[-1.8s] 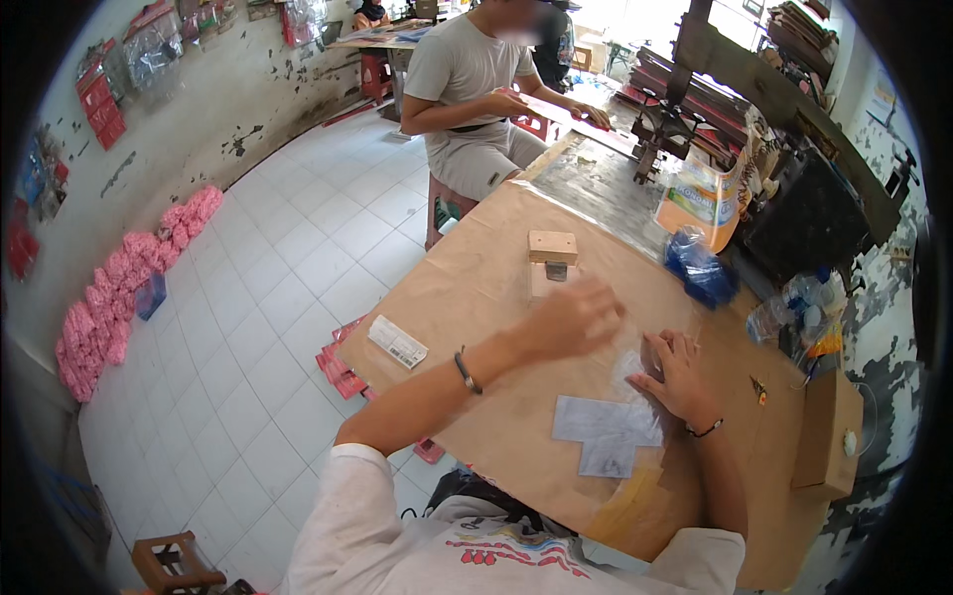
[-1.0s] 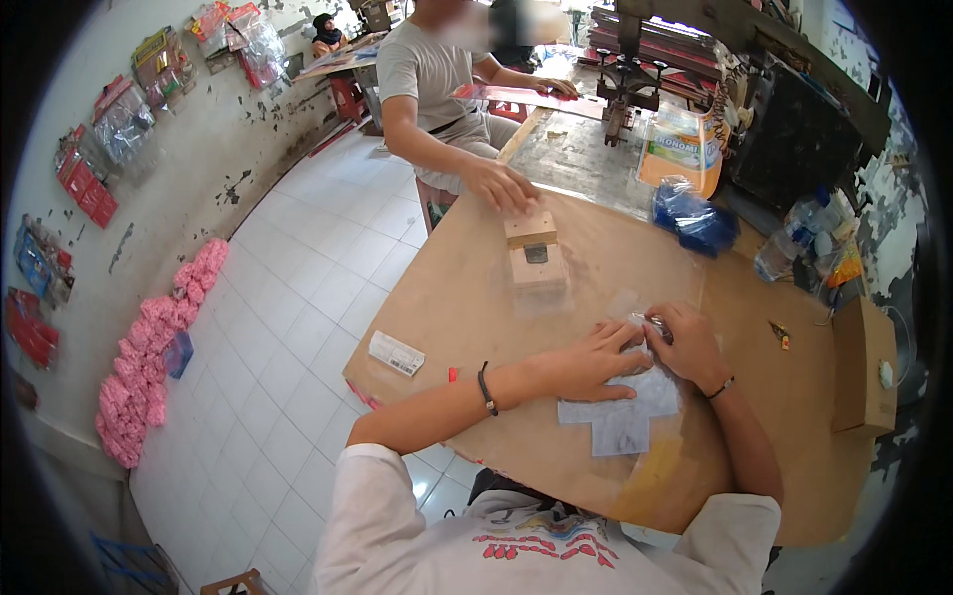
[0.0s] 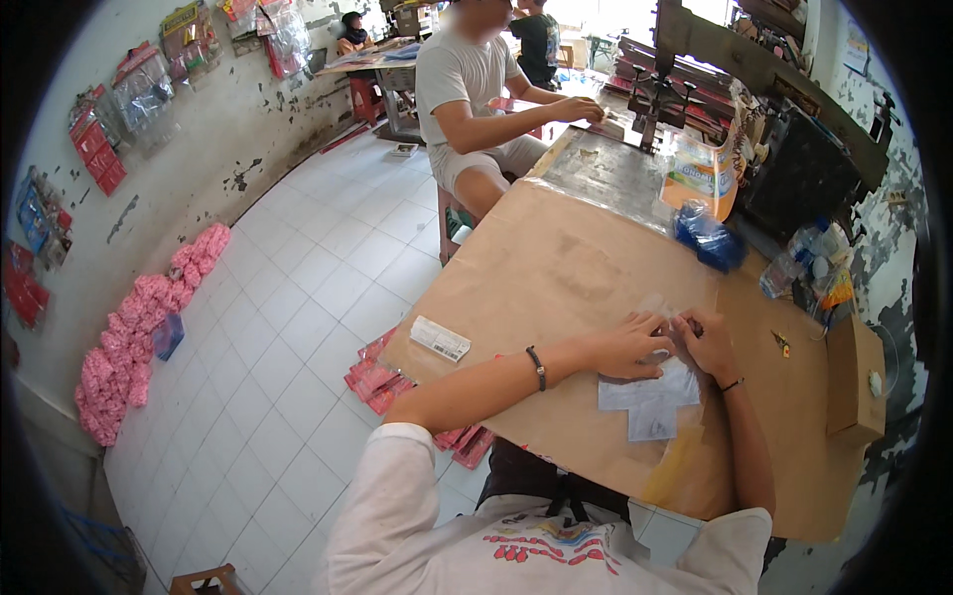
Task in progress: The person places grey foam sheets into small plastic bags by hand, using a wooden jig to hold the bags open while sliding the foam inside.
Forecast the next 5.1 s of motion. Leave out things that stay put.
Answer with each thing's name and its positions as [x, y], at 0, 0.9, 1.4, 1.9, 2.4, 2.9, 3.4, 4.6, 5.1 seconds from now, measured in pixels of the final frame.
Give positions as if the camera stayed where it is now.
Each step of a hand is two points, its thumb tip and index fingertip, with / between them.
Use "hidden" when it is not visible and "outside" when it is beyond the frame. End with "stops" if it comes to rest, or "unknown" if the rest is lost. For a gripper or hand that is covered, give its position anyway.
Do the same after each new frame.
clear plastic sheet: hidden [664, 360] [662, 355] [652, 335] [577, 297] [573, 282] [573, 278] stops
left hand: [657, 377]/[671, 353] [655, 369]/[663, 340] [657, 349]/[665, 331] [652, 301]/[648, 302] [547, 269]/[528, 284] [537, 249]/[521, 267] [537, 247]/[523, 265] [644, 380]/[653, 366] [661, 375]/[680, 345]
right hand: [678, 322]/[681, 322] [673, 341]/[674, 332] [671, 343]/[679, 333] [640, 333]/[640, 250] [607, 270]/[619, 289] [607, 249]/[617, 271] [608, 250]/[611, 270] [658, 320]/[663, 314] [681, 309]/[683, 317]

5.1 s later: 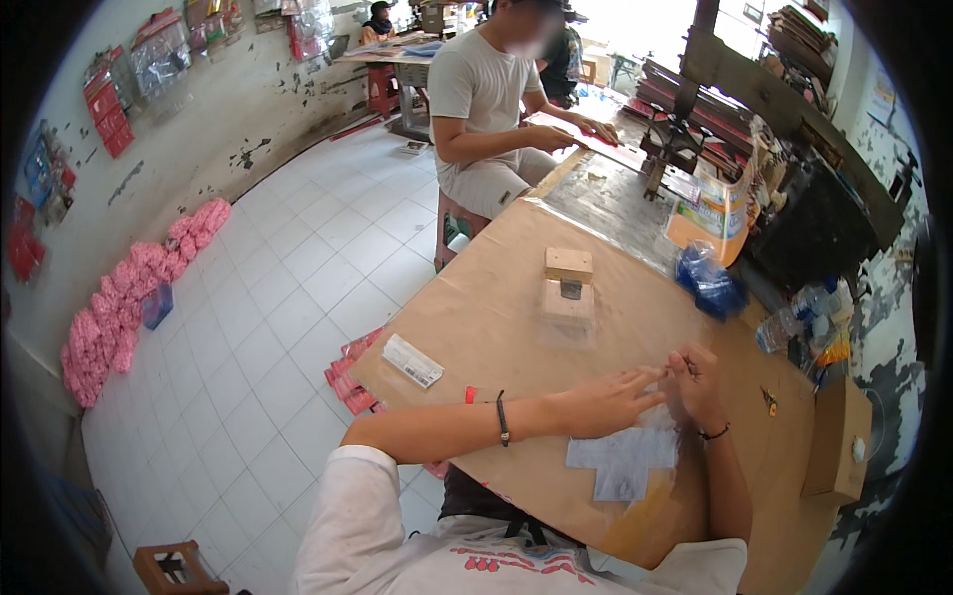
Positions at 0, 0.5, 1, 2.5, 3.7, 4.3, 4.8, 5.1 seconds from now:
clear plastic sheet: hidden [659, 406] [661, 398] [649, 414] [618, 383] [610, 374] [561, 308] [561, 329]
left hand: [639, 423]/[663, 395] [618, 421]/[628, 413] [633, 421]/[644, 408] [647, 388]/[641, 384] [590, 358]/[572, 343] [585, 340]/[578, 338] [520, 272]/[513, 285] [528, 299]/[516, 312]
right hand: [669, 357]/[670, 364] [665, 350]/[664, 370] [669, 350]/[674, 364] [641, 397]/[650, 398] [653, 378]/[653, 386] [649, 373]/[649, 383] [601, 287]/[605, 299] [600, 310]/[610, 329]

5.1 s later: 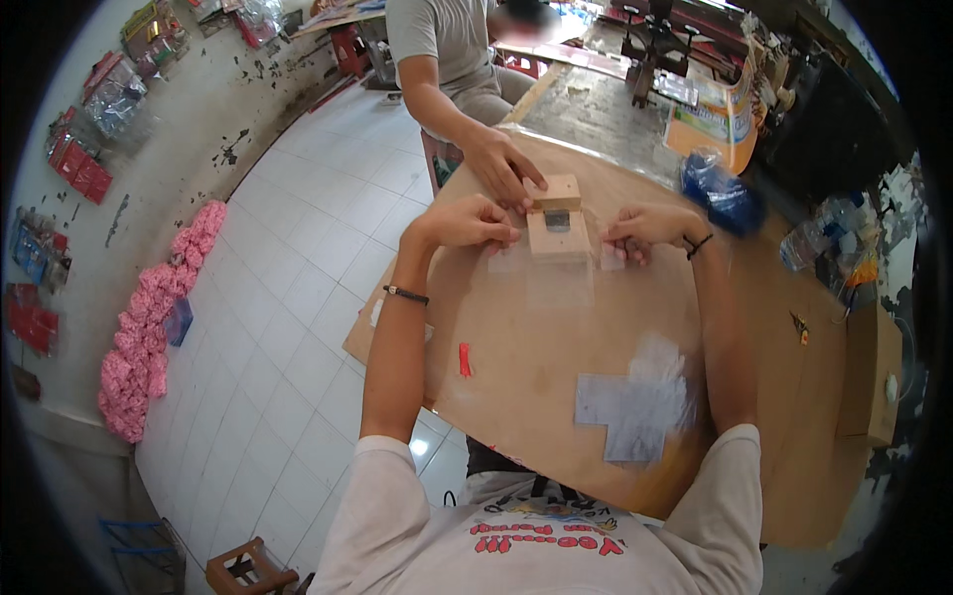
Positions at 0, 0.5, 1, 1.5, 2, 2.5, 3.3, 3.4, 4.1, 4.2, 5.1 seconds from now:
left hand: [518, 235]/[508, 252] [519, 227]/[502, 246] [518, 217]/[501, 236] [516, 217]/[503, 234] [642, 323]/[645, 296] [641, 384]/[666, 333] [649, 382]/[658, 350] [651, 383]/[660, 352] [639, 284]/[653, 292] [638, 280]/[653, 286] [643, 288]/[660, 306]
right hand: [602, 235]/[617, 256] [603, 225]/[619, 245] [607, 213]/[615, 233] [609, 211]/[610, 228] [652, 368]/[663, 317] [663, 341]/[669, 327] [793, 294]/[790, 288] [807, 298]/[806, 289] [675, 279]/[671, 264] [675, 280]/[671, 269] [667, 312]/[670, 303]

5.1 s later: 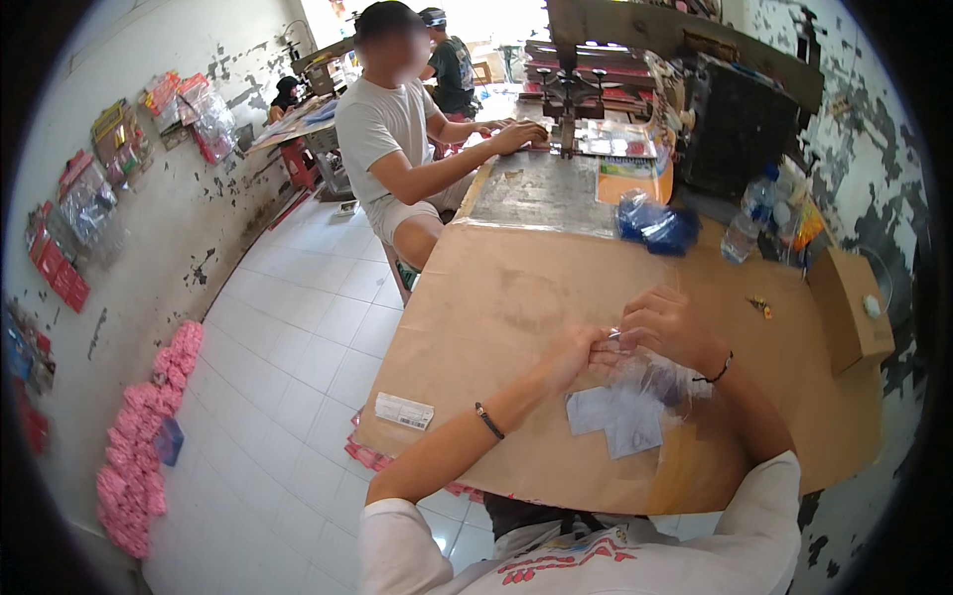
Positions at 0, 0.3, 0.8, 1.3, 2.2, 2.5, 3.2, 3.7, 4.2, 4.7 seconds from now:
clear plastic sheet: [625, 357] [630, 360] [576, 331] [519, 300] [521, 313] stops
left hand: [606, 329]/[626, 339] [610, 325]/[630, 335] [618, 348]/[622, 331] [519, 287]/[521, 293] [480, 297]/[472, 315] [477, 299]/[467, 316] [477, 293]/[468, 310] [560, 295]/[554, 285] [632, 404]/[638, 365] [628, 402]/[634, 367]
right hand: [631, 340]/[631, 332] [642, 339]/[643, 337] [795, 192]/[779, 160] [534, 315]/[524, 272] [548, 279]/[560, 293] [545, 276]/[559, 292] [551, 268]/[562, 283] [647, 347]/[653, 324] [636, 363]/[639, 350] [640, 334]/[643, 335]

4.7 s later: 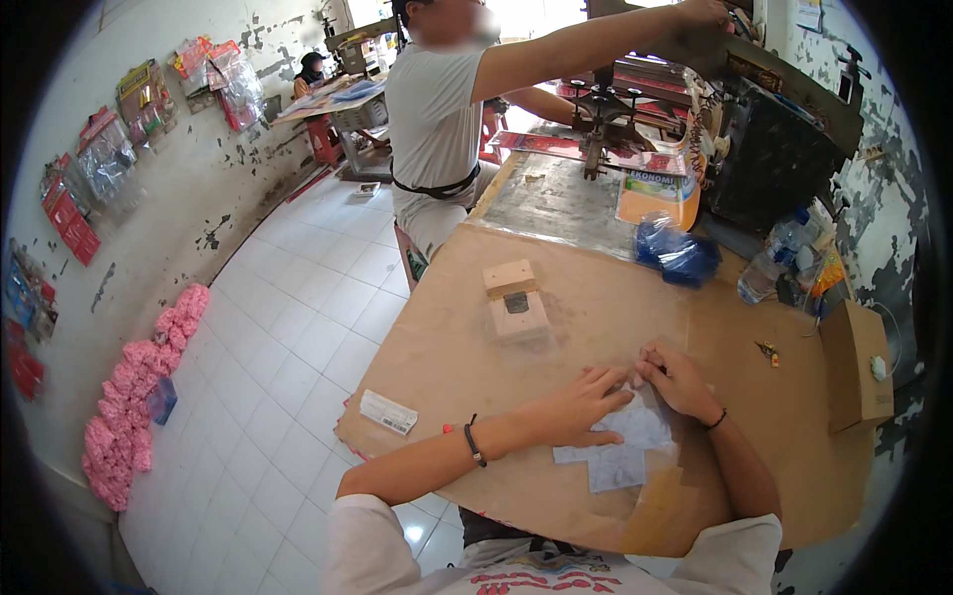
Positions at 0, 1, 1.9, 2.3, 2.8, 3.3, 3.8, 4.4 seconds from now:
small black block: hidden [629, 343] [573, 307] [463, 281] [483, 268] [620, 301] [653, 331] [647, 334]
left hand: [618, 434]/[629, 399] [612, 430]/[626, 415] [620, 432]/[628, 418] [621, 435]/[627, 417] [622, 436]/[631, 418] [624, 434]/[628, 421] stops
right hand: [642, 365]/[644, 366] [634, 363]/[635, 343] [581, 310]/[569, 312] [475, 276]/[457, 286] [493, 270]/[481, 260] [621, 300]/[613, 292] [652, 338]/[652, 325] [646, 340]/[645, 330]

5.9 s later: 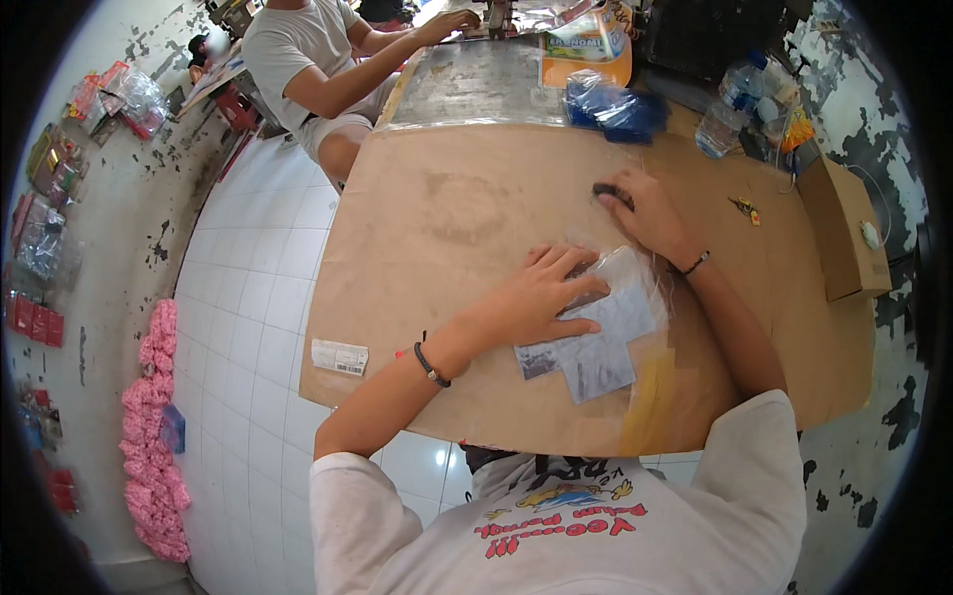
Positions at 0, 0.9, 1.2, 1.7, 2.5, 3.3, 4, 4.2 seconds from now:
clear plastic sheet: hidden hidden [601, 268] [603, 265] [536, 256] [476, 233] stops
small black block: [603, 190] [549, 188] [532, 166] [596, 163] [624, 183] stops
left hand: [592, 327]/[603, 291] [584, 292]/[579, 243] [585, 292]/[584, 251] [573, 278]/[584, 235] [491, 231]/[486, 229] [443, 228]/[431, 229] [440, 228]/[430, 237] [438, 227]/[427, 236]
right hand: [608, 194]/[604, 180] [554, 191]/[546, 181] [535, 166]/[531, 160] [597, 166]/[596, 156] [566, 220]/[574, 222] [498, 200]/[511, 203] [497, 196]/[511, 199] [499, 192]/[512, 195]

